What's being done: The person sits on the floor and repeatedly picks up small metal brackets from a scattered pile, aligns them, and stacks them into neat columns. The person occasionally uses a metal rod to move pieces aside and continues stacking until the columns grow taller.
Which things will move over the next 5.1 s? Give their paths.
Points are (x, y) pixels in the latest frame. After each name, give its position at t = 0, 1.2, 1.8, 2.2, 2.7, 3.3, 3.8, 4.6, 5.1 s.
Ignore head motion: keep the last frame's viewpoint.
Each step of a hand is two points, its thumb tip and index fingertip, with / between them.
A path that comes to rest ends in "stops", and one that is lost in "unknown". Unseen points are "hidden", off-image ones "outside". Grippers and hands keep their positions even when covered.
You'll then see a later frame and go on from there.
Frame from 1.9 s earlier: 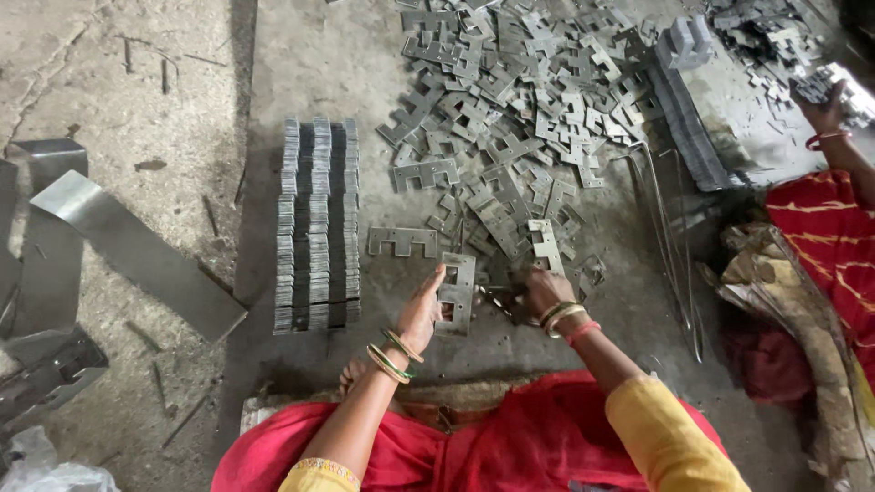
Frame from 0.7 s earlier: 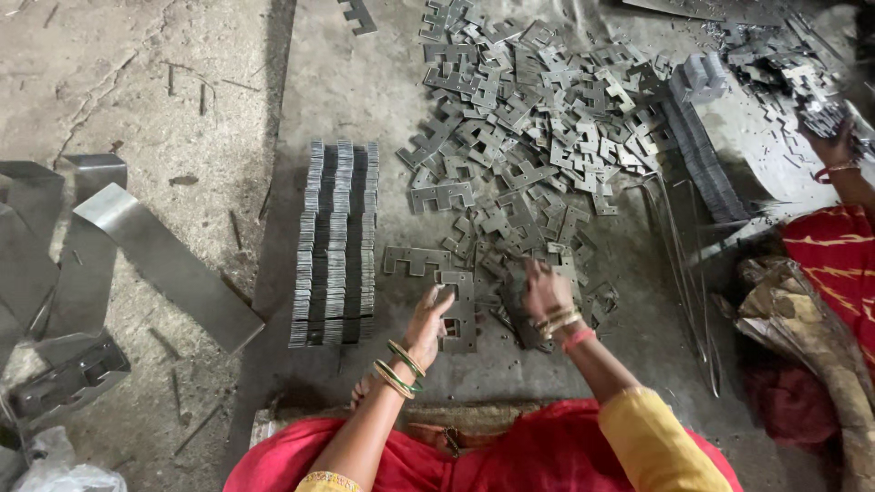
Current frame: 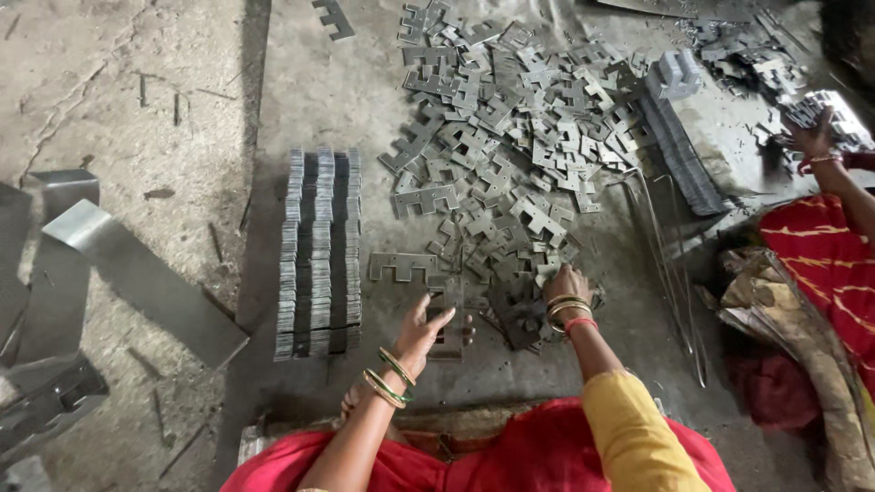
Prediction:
bunch of E-shaped metal plates: (446, 317) (437, 308) (438, 315) (438, 316) (438, 310) (446, 317) (442, 315) (450, 312) (410, 318)
left hand: (450, 310)/(434, 293) (437, 299)/(433, 293) (424, 291)/(439, 296) (420, 293)/(414, 281) (399, 282)/(432, 281) (431, 290)/(448, 293) (416, 283)/(446, 290) (435, 290)/(433, 284) (448, 294)/(432, 293)
right hand: (551, 279)/(563, 270) (516, 321)/(530, 305) (530, 303)/(533, 293) (522, 284)/(539, 277) (526, 276)/(528, 258) (555, 316)/(563, 299) (521, 309)/(525, 298) (508, 318)/(514, 298) (580, 308)/(570, 294)

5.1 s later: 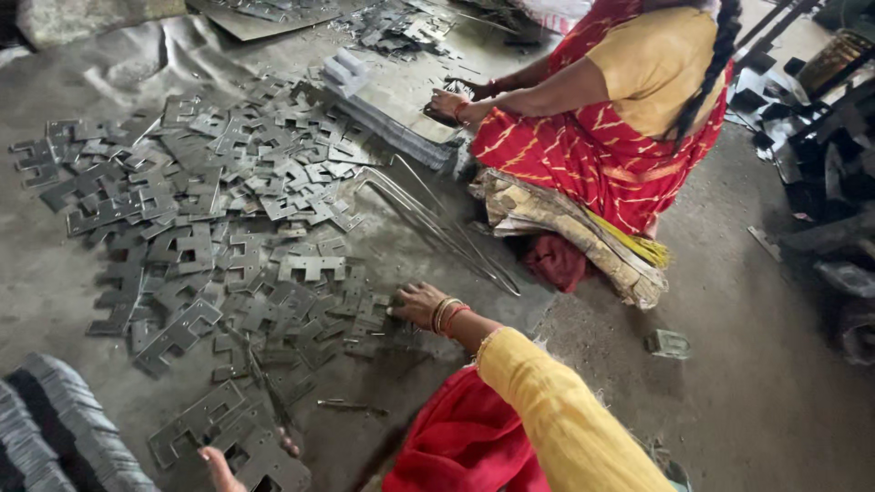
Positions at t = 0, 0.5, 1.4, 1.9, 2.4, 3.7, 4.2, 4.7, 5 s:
bunch of E-shaped metal plates: (260, 458) (287, 425) (288, 446) (287, 441) (275, 438) (272, 437) (248, 446) (275, 433) (287, 431)
left hand: (278, 406)/(272, 412) (258, 425)/(264, 420) (225, 447)/(268, 422) (228, 451)/(245, 425) (235, 436)/(241, 415) (213, 449)/(230, 424) (191, 452)/(236, 416) (216, 439)/(226, 415) (226, 439)/(229, 415)
right hand: (405, 316)/(391, 311) (420, 302)/(406, 299) (394, 318)/(377, 321) (338, 298)/(322, 274) (317, 288)/(315, 274) (298, 316)/(301, 305) (327, 325)/(329, 309) (313, 376)/(274, 369) (327, 360)/(302, 354)

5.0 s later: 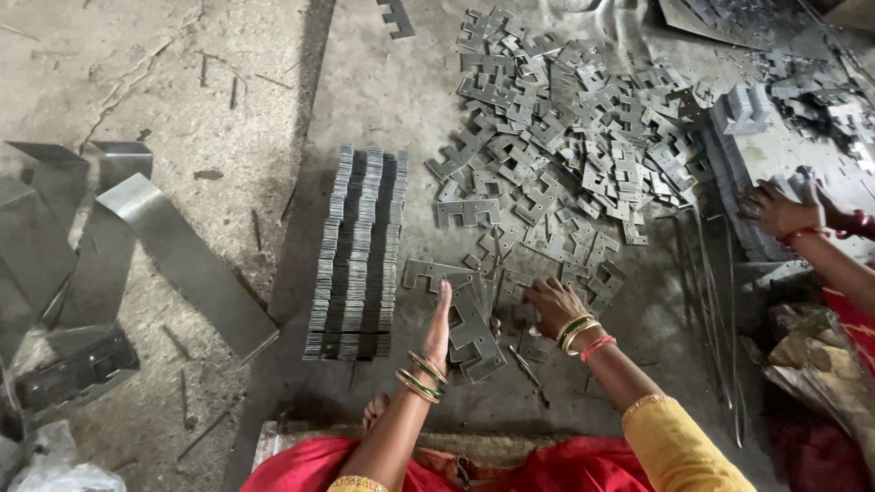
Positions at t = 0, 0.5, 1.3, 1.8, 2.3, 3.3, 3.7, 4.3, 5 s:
bunch of E-shaped metal plates: (472, 332) (480, 331) (481, 334) (463, 320) (440, 301) (468, 319) (483, 333) (494, 394) (467, 356)
left hand: (442, 298)/(444, 282) (455, 301)/(462, 292) (471, 300)/(487, 303) (451, 283)/(486, 302) (417, 266)/(459, 274) (449, 286)/(474, 302) (476, 316)/(483, 308) (477, 407)/(480, 385) (431, 317)/(453, 314)
right hand: (539, 315)/(526, 293) (539, 316)/(553, 295) (553, 326)/(556, 303) (511, 340)/(526, 330) (499, 343)/(502, 340) (576, 339)/(576, 331) (504, 303)/(492, 280) (494, 424)/(514, 353) (487, 388)/(512, 339)

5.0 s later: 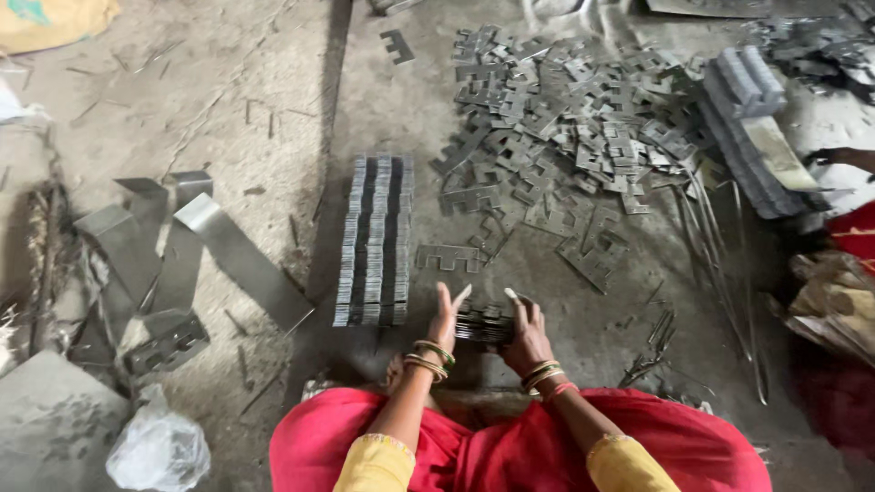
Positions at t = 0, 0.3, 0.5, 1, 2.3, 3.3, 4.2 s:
bunch of E-shaped metal plates: (483, 325) (489, 326) (496, 325) (487, 312) (515, 296) stops
left hand: (441, 287)/(465, 288) (443, 288)/(465, 286) (475, 296)/(476, 285) (343, 306)/(347, 298) (340, 305)/(351, 293) (346, 304)/(346, 292) (344, 291)/(339, 275)
right hand: (495, 344)/(510, 296) (490, 351)/(510, 296) (493, 351)/(500, 304) (500, 338)/(501, 302) (427, 308)/(426, 286) (372, 300)/(374, 277) (376, 294)/(379, 282)

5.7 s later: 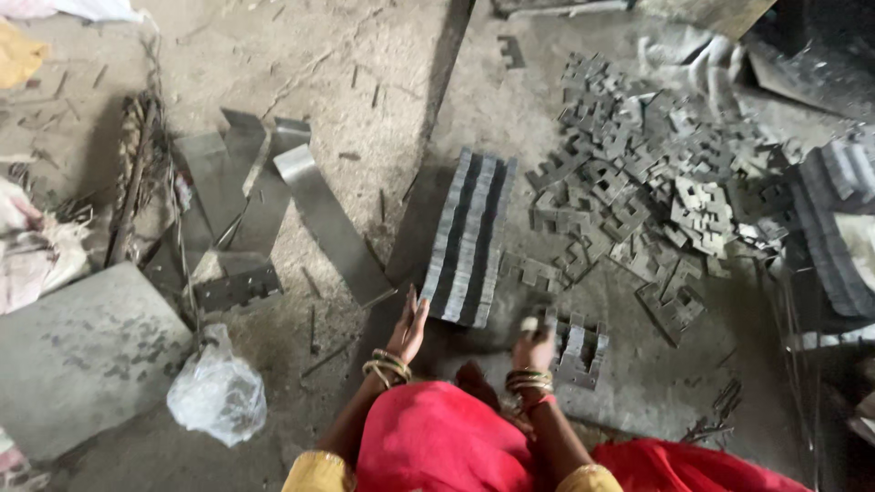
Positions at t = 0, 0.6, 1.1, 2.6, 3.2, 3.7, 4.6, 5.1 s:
bunch of E-shaped metal plates: (577, 348) (577, 348) (567, 351) (551, 362) (558, 372) (463, 276) (474, 263) (490, 170)
long sheet-metal strip with bent end: (334, 225) (334, 225) (329, 224) (482, 248) (481, 246) (476, 245) (485, 226) (468, 241)
left hand: (424, 302)/(410, 284) (436, 298)/(419, 283) (380, 296)/(386, 283) (457, 356)/(464, 334) (461, 334)/(462, 338) (442, 249)/(447, 247) (484, 336)/(460, 309) (457, 348)/(461, 319)
right hand: (529, 320)/(535, 317) (508, 315)/(513, 313) (577, 389)/(579, 372) (573, 397)/(572, 337) (566, 391)/(579, 365) (490, 299)/(491, 267) (477, 281)/(492, 245) (488, 185)/(501, 146)

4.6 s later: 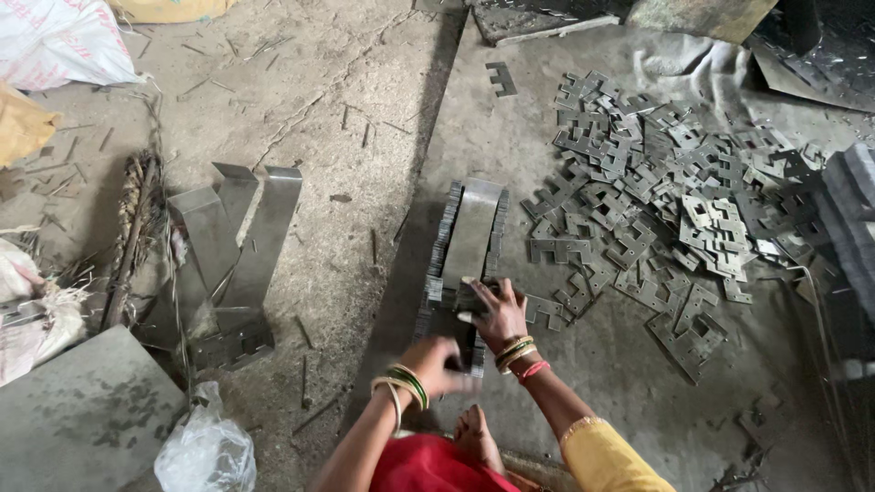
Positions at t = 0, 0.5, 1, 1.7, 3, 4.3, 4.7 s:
bunch of E-shaped metal plates: (459, 299) (468, 203) (481, 208) stops
long sheet-metal strip with bent end: (465, 262) (450, 281) stops
thin bent metal rod: hidden hidden hidden (866, 367) (865, 385) (796, 221) (804, 173)
left hand: (472, 378)/(447, 349) (448, 392)/(450, 359) (470, 399)/(465, 360) (576, 399)/(571, 372) (561, 410)/(557, 380) (538, 422)/(536, 399) (533, 418)/(528, 399)
right hand: (464, 318)/(475, 280) (468, 219)/(477, 179) (696, 378)/(694, 344) (854, 462)/(867, 464) (843, 480)/(847, 475) (730, 295)/(762, 280) (755, 194)/(771, 195)

